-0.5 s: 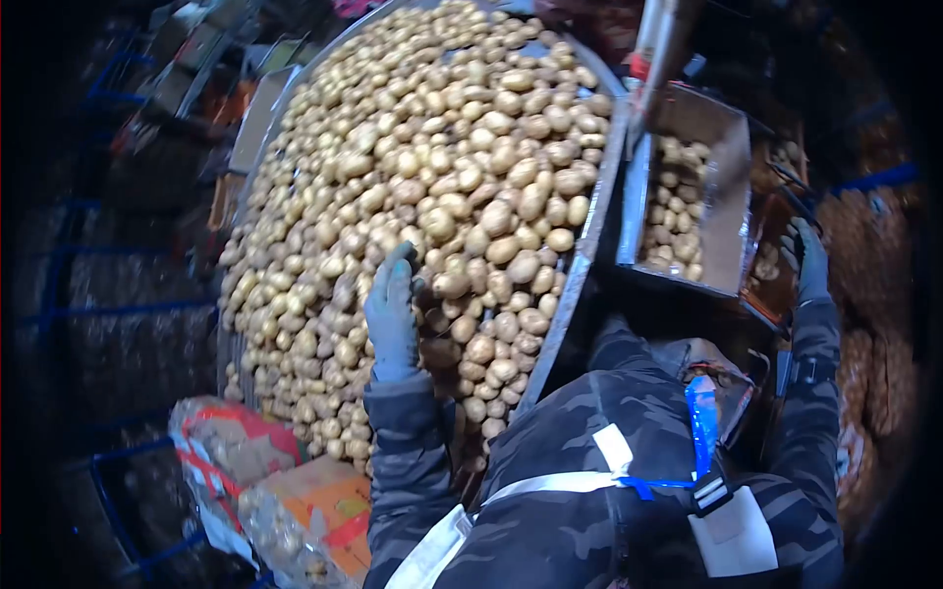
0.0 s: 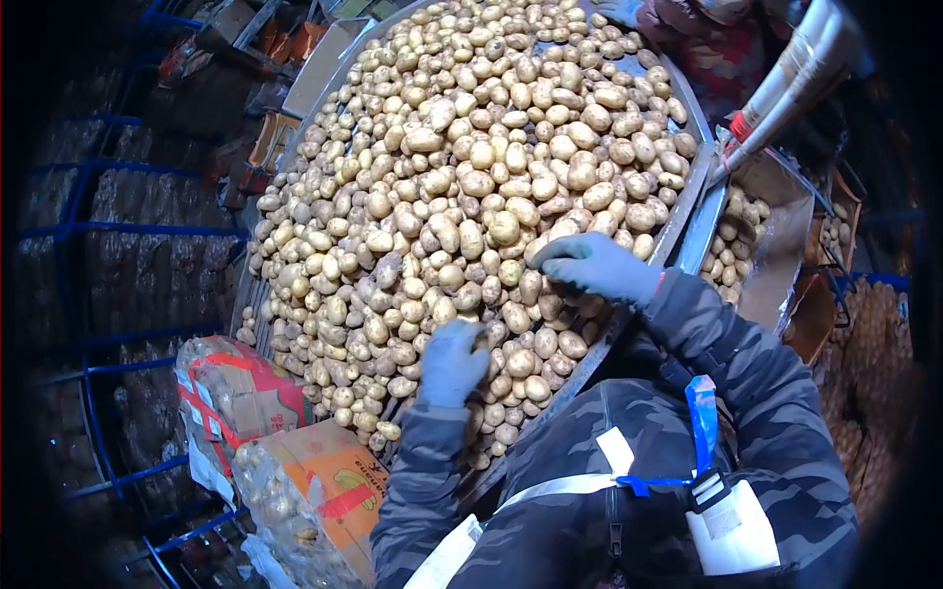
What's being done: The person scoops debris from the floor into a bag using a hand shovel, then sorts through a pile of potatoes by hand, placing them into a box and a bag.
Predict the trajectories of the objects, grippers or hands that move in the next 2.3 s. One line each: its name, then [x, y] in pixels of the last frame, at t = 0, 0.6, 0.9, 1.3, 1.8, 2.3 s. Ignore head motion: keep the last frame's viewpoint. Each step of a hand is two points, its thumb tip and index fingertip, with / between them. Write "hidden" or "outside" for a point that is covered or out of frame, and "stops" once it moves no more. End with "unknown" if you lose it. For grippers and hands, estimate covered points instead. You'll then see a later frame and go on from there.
pale brownish potato: hidden hidden [446, 304] [521, 334] [802, 297] hidden
small yellow potato: hidden hidden [498, 281] [558, 344] [801, 326] hidden
left hand: [483, 338]/[479, 326] [486, 309]/[477, 276] [443, 308]/[433, 281] [520, 338]/[511, 296] [469, 295]/[455, 263] [430, 298]/[401, 273]
right hand: [549, 269]/[538, 264] [528, 303]/[518, 292] [482, 273]/[479, 281] [522, 315]/[516, 334] [827, 283]/[811, 269] [693, 263]/[670, 258]

